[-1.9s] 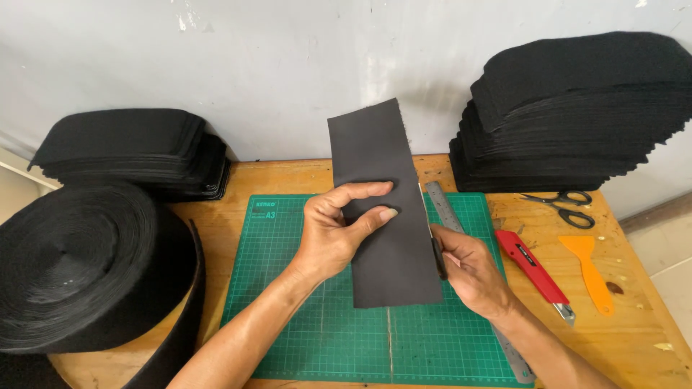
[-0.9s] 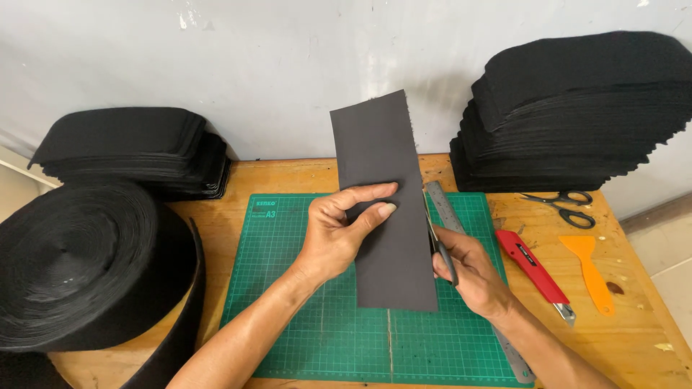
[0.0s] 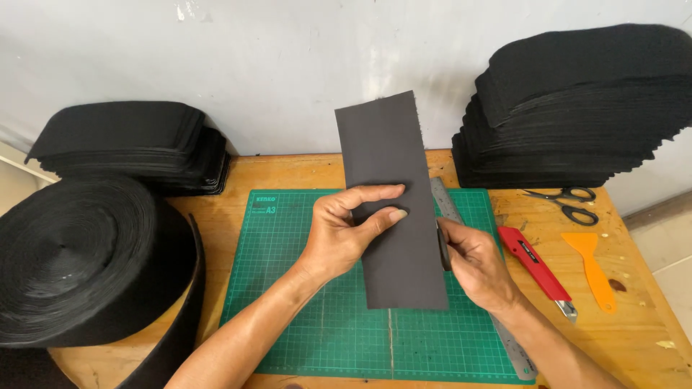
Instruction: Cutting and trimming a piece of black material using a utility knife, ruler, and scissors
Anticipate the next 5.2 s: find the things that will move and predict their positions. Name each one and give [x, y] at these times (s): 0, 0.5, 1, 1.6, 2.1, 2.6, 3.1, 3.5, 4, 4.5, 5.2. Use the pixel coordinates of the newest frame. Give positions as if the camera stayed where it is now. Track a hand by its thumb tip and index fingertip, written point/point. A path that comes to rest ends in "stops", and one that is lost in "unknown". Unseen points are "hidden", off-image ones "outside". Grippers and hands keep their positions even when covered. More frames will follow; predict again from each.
rectangular black fabric piece: [394, 202] [379, 211] [372, 209] [380, 212] [382, 218] [387, 222] [391, 229] [389, 227] [389, 227] [390, 226] [385, 218]
black-handled scissors: [438, 225] [426, 223] [423, 232] [430, 229] [426, 231] [427, 222] [431, 222] [432, 227] stops
left hand: [402, 213]/[400, 188] [378, 195]/[367, 178] [379, 195]/[369, 174] [382, 196]/[375, 182] [388, 199]/[383, 179] [392, 205]/[386, 183] [399, 212]/[395, 184] [399, 210]/[393, 182] [399, 211]/[393, 182] [398, 210]/[394, 180] [389, 201]/[382, 170]
right hand: [428, 242]/[427, 257] [430, 239]/[428, 260] [414, 254]/[409, 262] [433, 252]/[408, 246] [421, 249]/[421, 267] [420, 241]/[428, 262] [424, 239]/[428, 259] [422, 244]/[425, 262] [415, 245]/[421, 265] [429, 241]/[427, 259] [427, 242]/[416, 256]

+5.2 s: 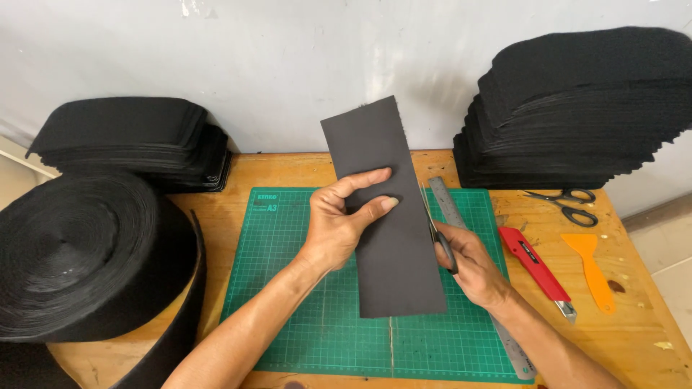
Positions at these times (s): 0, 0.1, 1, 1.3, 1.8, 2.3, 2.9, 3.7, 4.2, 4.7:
rectangular black fabric piece: [387, 216] [384, 212] [381, 214] [384, 215] [380, 212] [379, 212] [381, 215] [371, 200] [392, 230] [397, 236]
black-handled scissors: [431, 227] [433, 230] [428, 227] [445, 223] [433, 229] [428, 234] [430, 225] [424, 230] [435, 232] [436, 228]
left hand: [392, 200]/[385, 169] [388, 196]/[380, 163] [386, 199]/[377, 164] [390, 202]/[381, 166] [384, 197]/[375, 163] [386, 196]/[375, 161] [389, 199]/[377, 160] [374, 182]/[363, 152] [388, 197]/[380, 186] [403, 210]/[398, 187]
right hand: [429, 241]/[418, 255] [434, 245]/[424, 255] [421, 247]/[431, 263] [446, 244]/[433, 254] [432, 254]/[429, 264] [417, 250]/[412, 260] [427, 243]/[422, 259] [420, 249]/[430, 270] [423, 245]/[421, 256] [425, 243]/[417, 256]

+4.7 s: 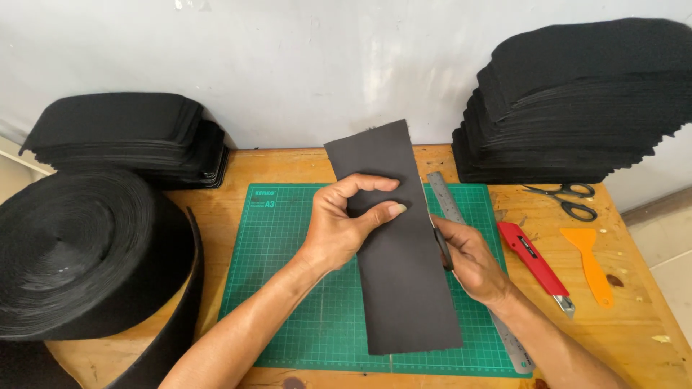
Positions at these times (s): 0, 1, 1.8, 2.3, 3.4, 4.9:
right hand: [422, 240]/[415, 253] [428, 239]/[428, 254] [425, 247]/[420, 258] [425, 236]/[433, 256] [429, 246]/[421, 253] [418, 238]/[415, 253]

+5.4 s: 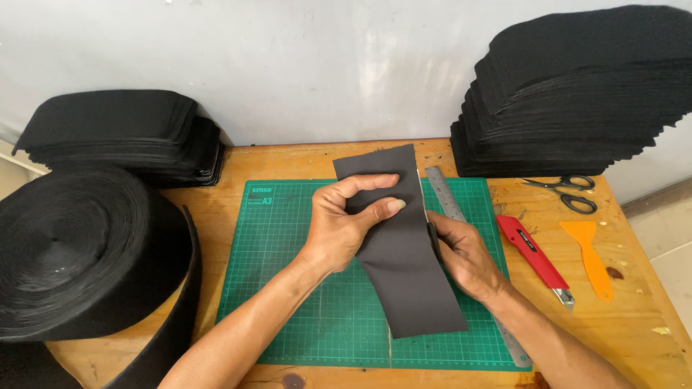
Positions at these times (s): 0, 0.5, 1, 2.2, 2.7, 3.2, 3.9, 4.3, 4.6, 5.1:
rectangular black fabric piece: [397, 239] [398, 241] [399, 240] [404, 248] [403, 252] [403, 248] [404, 249] [406, 251] [403, 250] [394, 233]
black-handled scissors: [428, 219] [431, 219] [431, 220] [438, 207] [436, 205] [436, 211] [437, 208] [440, 212] [442, 201] [463, 195]
left hand: [400, 202]/[392, 178] [403, 208]/[394, 181] [405, 208]/[396, 177] [412, 219]/[405, 184] [413, 220]/[406, 186] [411, 219]/[404, 185] [412, 218]/[405, 183] [412, 222]/[408, 187] [412, 219]/[407, 185] [397, 203]/[395, 169]
right hand: [414, 229]/[407, 244] [422, 237]/[411, 237] [414, 231]/[405, 239] [423, 227]/[425, 243] [430, 221]/[432, 242] [421, 228]/[425, 246] [420, 219]/[420, 238] [423, 227]/[421, 243] [431, 220]/[430, 237] [446, 215]/[438, 212]

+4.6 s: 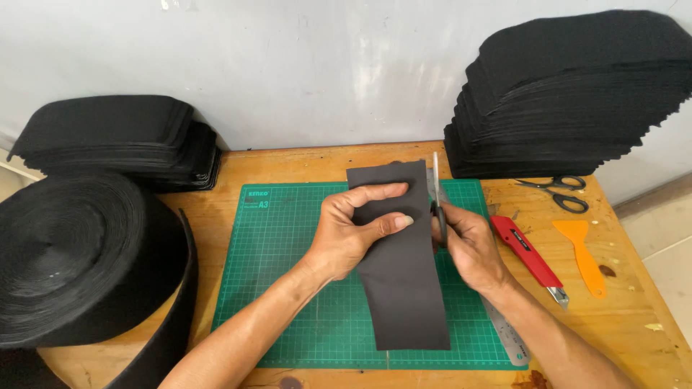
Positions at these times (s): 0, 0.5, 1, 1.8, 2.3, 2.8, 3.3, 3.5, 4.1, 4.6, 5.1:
rectangular black fabric piece: [399, 251] [390, 234] [389, 233] [387, 232] [394, 237] [412, 259] [417, 260] [419, 260] [391, 229] [385, 229] [390, 237]
black-handled scissors: [437, 202] [457, 196] [444, 200] [423, 214] [455, 196] [454, 191] [461, 186] [470, 186] [441, 205] [429, 216] [426, 224]
left hand: [407, 220]/[402, 187] [392, 204]/[389, 171] [389, 199]/[383, 176] [385, 194]/[377, 170] [394, 203]/[389, 178] [417, 232]/[423, 208] [422, 234]/[424, 210] [425, 235]/[425, 210] [388, 198]/[379, 170] [384, 191]/[373, 166] [388, 195]/[377, 170]
right hand: [426, 221]/[425, 238] [440, 216]/[433, 213] [429, 218]/[427, 226] [418, 238]/[422, 250] [438, 210]/[428, 214] [435, 213]/[454, 200] [444, 213]/[459, 198] [446, 212]/[460, 196] [435, 223]/[433, 229] [428, 241]/[418, 242] [414, 241]/[402, 243]

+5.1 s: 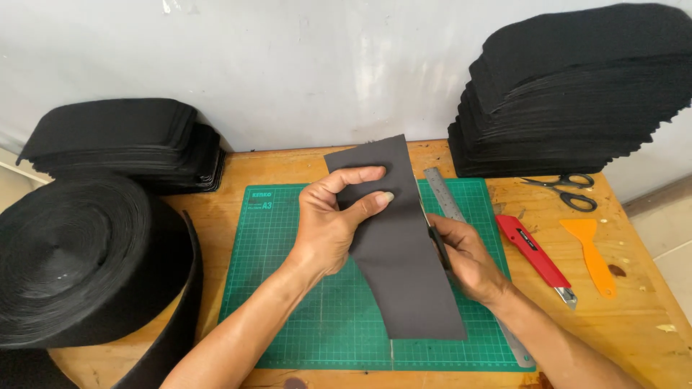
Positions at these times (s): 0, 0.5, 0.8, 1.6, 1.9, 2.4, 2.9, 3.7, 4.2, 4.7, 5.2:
rectangular black fabric piece: [393, 237] [394, 237] [397, 241] [395, 240] [396, 237] [403, 256] [386, 260] [353, 256] [350, 252] [339, 239] [340, 240]
black-handled scissors: [428, 224] [425, 217] [431, 222] [429, 219] [428, 219] [469, 192] [460, 193] [435, 209] [443, 191] [414, 227] [409, 230]
left hand: [389, 194]/[379, 169] [390, 196]/[380, 172] [395, 200]/[386, 175] [394, 201]/[385, 175] [395, 200]/[386, 175] [412, 229]/[421, 211] [394, 235]/[405, 227] [403, 236]/[401, 217] [394, 214]/[381, 200] [386, 212]/[377, 191] [386, 218]/[380, 193]
right hand: [417, 241]/[404, 243] [422, 235]/[424, 249] [421, 236]/[409, 245] [419, 237]/[417, 250] [421, 232]/[425, 249] [440, 216]/[465, 194] [438, 218]/[461, 190] [413, 238]/[435, 212] [436, 216]/[446, 220] [419, 254]/[418, 261] [407, 257]/[419, 266]

